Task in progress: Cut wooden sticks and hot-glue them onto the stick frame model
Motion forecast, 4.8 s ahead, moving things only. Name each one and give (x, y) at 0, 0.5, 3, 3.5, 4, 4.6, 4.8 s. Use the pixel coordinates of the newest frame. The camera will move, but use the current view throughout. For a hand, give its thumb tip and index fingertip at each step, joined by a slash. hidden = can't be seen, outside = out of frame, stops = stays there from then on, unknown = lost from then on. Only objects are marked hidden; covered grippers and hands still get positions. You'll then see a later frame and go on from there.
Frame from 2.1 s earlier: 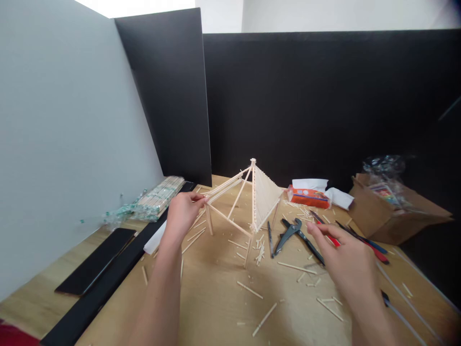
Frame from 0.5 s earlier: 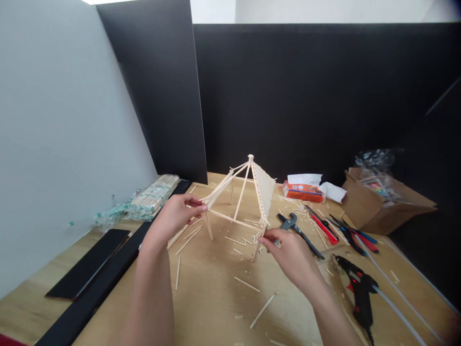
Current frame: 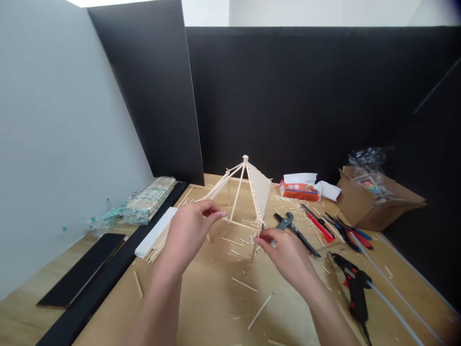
wooden stick frame house model: (239, 201) (237, 198) (232, 187) stops
long wooden stick: (237, 192) (236, 190) (222, 175) stops
left hand: (225, 213)/(219, 220) (234, 216)/(233, 214) (265, 222)/(264, 216) (284, 258)/(286, 268) unknown
right hand: (259, 238)/(257, 242) (256, 239)/(255, 244) (256, 264)/(258, 266) (273, 234)/(269, 225) (258, 230)/(255, 233) (246, 296)/(246, 305) (277, 271)/(272, 278)

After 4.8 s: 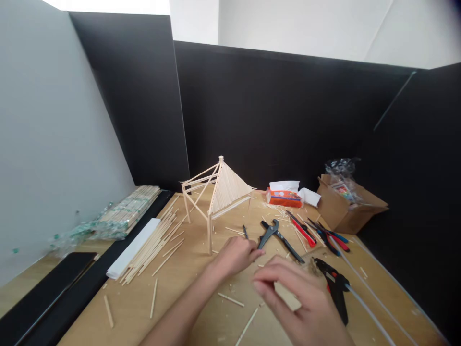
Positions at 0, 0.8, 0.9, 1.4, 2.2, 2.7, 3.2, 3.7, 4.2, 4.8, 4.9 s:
wooden stick frame house model: (218, 197) (218, 197) (218, 197) (219, 195) (222, 196) (223, 197) (223, 197) (221, 198) (224, 201) (225, 206) (225, 206)
long wooden stick: (207, 185) (207, 185) (207, 185) (207, 185) (207, 185) (207, 185) (213, 186) (213, 186) (217, 189) (221, 195) (221, 195)
left hand: (268, 248)/(260, 260) (190, 201)/(183, 220) (192, 205)/(191, 209) (214, 217)/(215, 214) (221, 219)/(215, 218) (218, 218)/(216, 219) (202, 202)/(201, 202) (203, 205)/(204, 207) (210, 211)/(210, 214) (217, 217)/(217, 224) (216, 217)/(217, 224)
right hand: (260, 283)/(256, 291) (273, 225)/(282, 242) (282, 222)/(287, 237) (277, 233)/(273, 226) (269, 236)/(264, 231) (268, 235)/(264, 231) (266, 236)/(263, 232) (267, 236)/(263, 233) (253, 239)/(251, 232) (238, 242)/(236, 250) (238, 242)/(237, 250)

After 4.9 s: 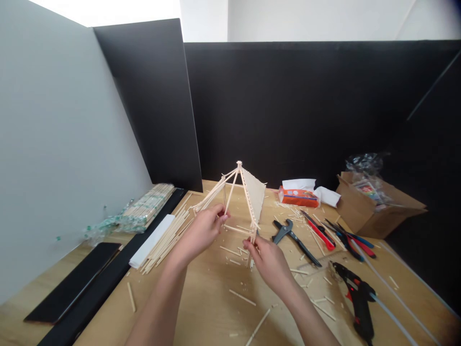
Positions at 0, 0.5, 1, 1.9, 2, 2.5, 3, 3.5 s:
long wooden stick: (231, 193) (234, 229) (267, 230) (207, 219) (207, 219) (209, 219) (208, 217) (223, 215)
left hand: (227, 214)/(228, 222) (221, 260)/(218, 270) (230, 260)/(235, 261) (193, 215)/(196, 206) (193, 215)/(196, 206) (194, 213)/(197, 206) (195, 212)/(196, 205) (226, 218)/(229, 220)
right hand: (249, 241)/(247, 249) (260, 267)/(267, 276) (261, 257)/(254, 247) (241, 228)/(230, 218) (240, 227)/(230, 217) (241, 227)/(232, 218) (240, 225)/(229, 217) (235, 224)/(228, 214)

